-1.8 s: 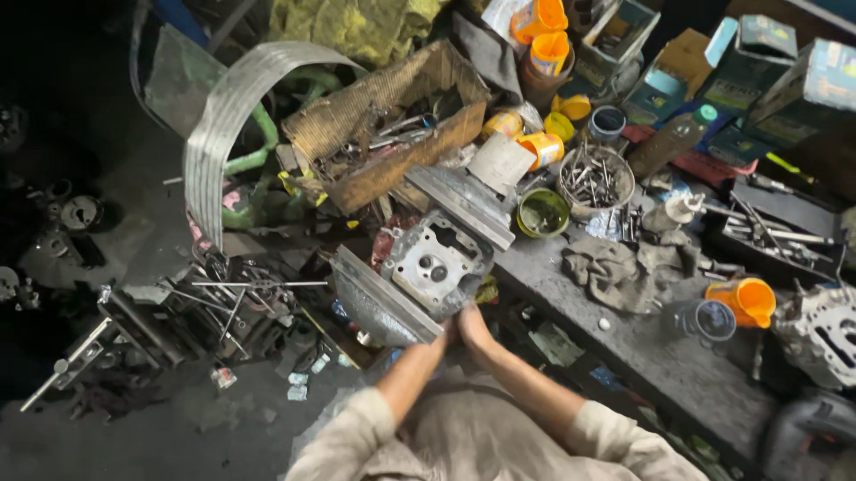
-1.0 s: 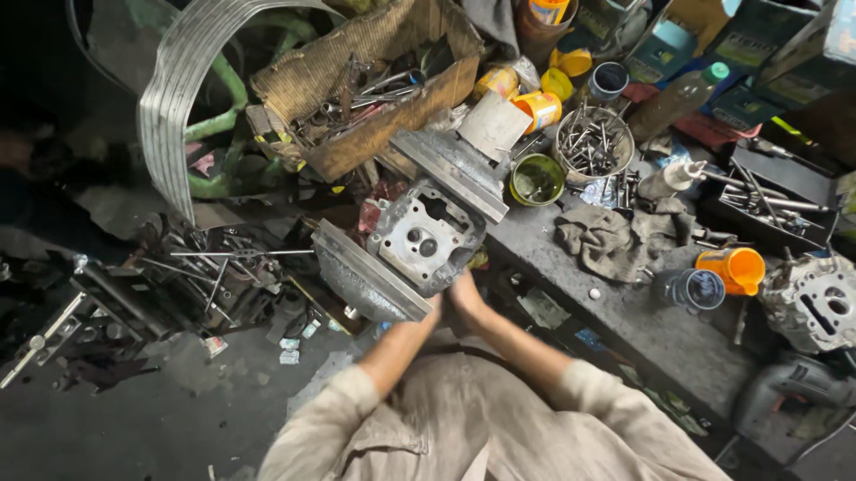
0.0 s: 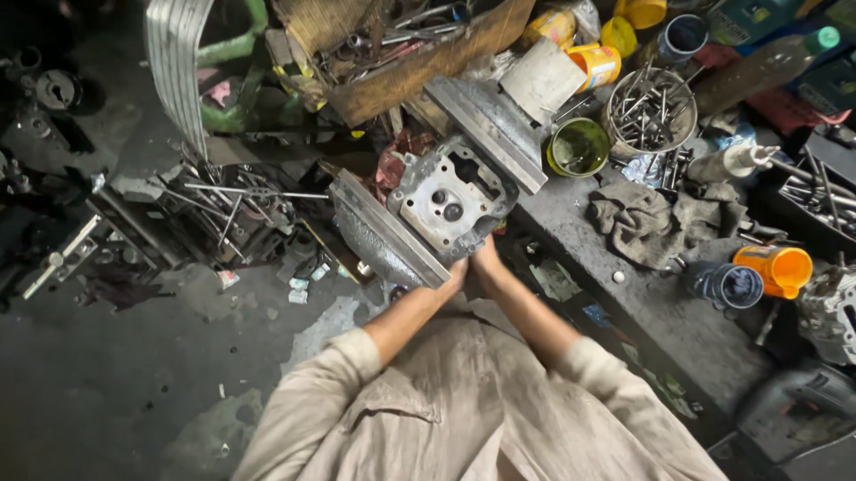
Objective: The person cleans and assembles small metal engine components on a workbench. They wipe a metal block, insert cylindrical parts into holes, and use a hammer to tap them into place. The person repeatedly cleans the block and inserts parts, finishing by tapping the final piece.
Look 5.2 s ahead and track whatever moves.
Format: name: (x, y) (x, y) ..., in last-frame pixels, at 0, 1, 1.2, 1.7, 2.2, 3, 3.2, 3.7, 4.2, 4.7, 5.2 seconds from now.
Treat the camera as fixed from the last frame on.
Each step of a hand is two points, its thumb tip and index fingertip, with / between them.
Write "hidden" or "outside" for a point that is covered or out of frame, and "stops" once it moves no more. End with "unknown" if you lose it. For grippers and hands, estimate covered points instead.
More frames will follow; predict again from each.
right hand: (464, 211)/(453, 205) (467, 212)/(457, 204) (469, 216)/(457, 210) (467, 216)/(457, 214) (470, 209)/(449, 210) (496, 250)/(497, 230) (467, 255)/(472, 217) (473, 254)/(468, 222) (455, 250)/(460, 197) (457, 247)/(457, 222) (467, 248)/(453, 219)

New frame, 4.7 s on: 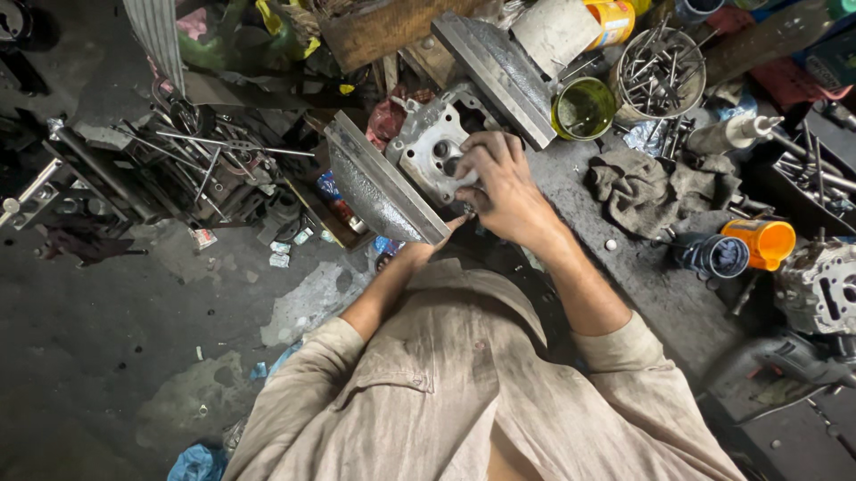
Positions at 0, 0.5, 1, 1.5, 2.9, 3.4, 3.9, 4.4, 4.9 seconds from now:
left hand: (467, 215)/(446, 192) (470, 214)/(466, 196) (464, 204)/(468, 188) (437, 209)/(429, 192) (433, 280)/(429, 268) (529, 343)/(529, 337) (522, 239)/(505, 223) (475, 195)/(447, 182) (469, 196)/(449, 180)
right hand: (460, 196)/(463, 169) (469, 199)/(458, 166) (503, 192)/(519, 176) (405, 153)/(409, 141) (438, 165)/(438, 156) (547, 354)/(538, 351) (613, 333)/(600, 325) (582, 290)/(571, 284) (554, 261)/(545, 259)

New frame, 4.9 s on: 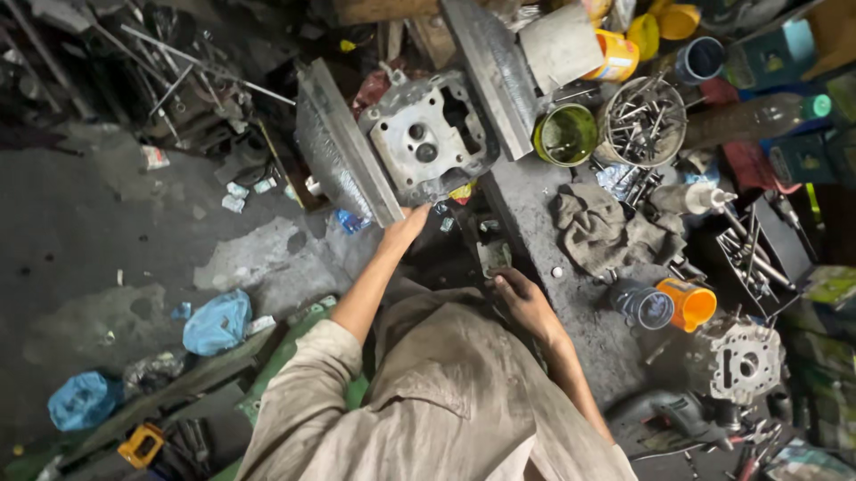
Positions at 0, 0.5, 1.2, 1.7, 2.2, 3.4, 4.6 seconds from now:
dark round engine valve: (425, 152) (425, 152) (425, 152) (425, 152) (434, 135) (435, 138) (429, 146)
left hand: (434, 194)/(420, 172) (450, 189)/(454, 190) (457, 179)/(447, 170) (441, 148)/(444, 142) (441, 154)/(444, 147) (438, 162)/(449, 155) (423, 167)/(436, 169)
right hand: (497, 280)/(490, 276) (505, 276)/(493, 271) (478, 221)/(465, 218) (437, 133)/(416, 142) (432, 154)/(406, 175) (439, 155)/(412, 163) (436, 151)/(407, 158)

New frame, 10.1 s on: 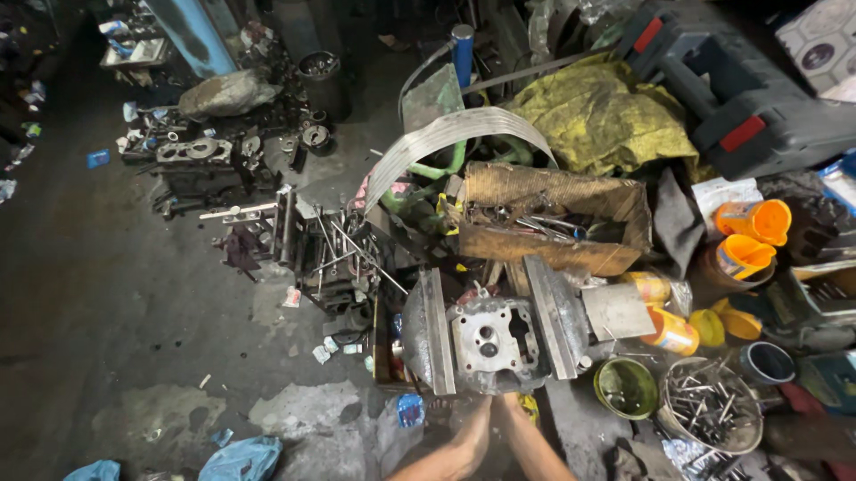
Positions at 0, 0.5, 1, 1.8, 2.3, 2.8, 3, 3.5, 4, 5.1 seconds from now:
dark round engine valve: (488, 350) (487, 349) (486, 349) (486, 350) (485, 349) (486, 349) (489, 350) (491, 361) (494, 367) (488, 402)
left hand: (482, 379)/(491, 383) (483, 387)/(493, 390) (488, 373)/(497, 375) (487, 378)/(495, 382) (487, 371)/(495, 375) (489, 368)/(496, 372) (486, 381)/(491, 384) (490, 386)/(493, 390) (493, 377)/(496, 384) (463, 441)/(467, 447)
right hand: (494, 362)/(474, 364) (497, 363)/(478, 359) (496, 368)/(472, 370) (498, 369)/(475, 367) (502, 364)/(476, 361) (502, 359)/(485, 355) (501, 360)/(481, 357) (502, 372)/(479, 368) (502, 393)/(476, 389) (491, 404)/(476, 399)

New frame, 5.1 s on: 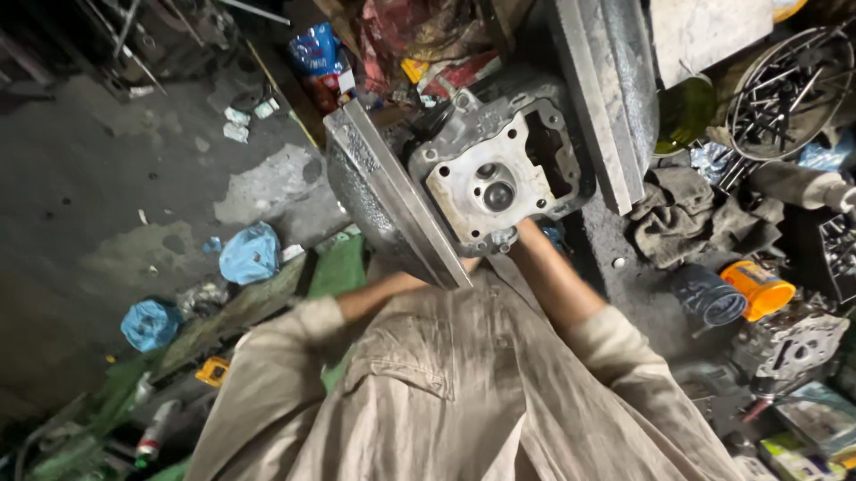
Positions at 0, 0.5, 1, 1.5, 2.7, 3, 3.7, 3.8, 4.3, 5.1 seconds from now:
dark round engine valve: (498, 196) (489, 181) (467, 183) stops
thin dark lapping tube: hidden hidden (441, 223) (425, 261) (453, 218) (451, 218) (474, 206) hidden hidden hidden
left hand: (470, 223)/(469, 213) (472, 210)/(469, 195) (419, 239)/(432, 223) (385, 272)/(397, 259) (406, 236)/(413, 237) (410, 221)/(417, 229) unknown
right hand: (487, 169)/(466, 166) (474, 158)/(458, 151) (479, 209)/(473, 209) (479, 225)/(476, 212) (465, 200)/(461, 201) (463, 198)/(459, 201) (487, 193)/(480, 183) (504, 180)/(500, 162) (468, 169)/(467, 145) (480, 157)/(476, 131)

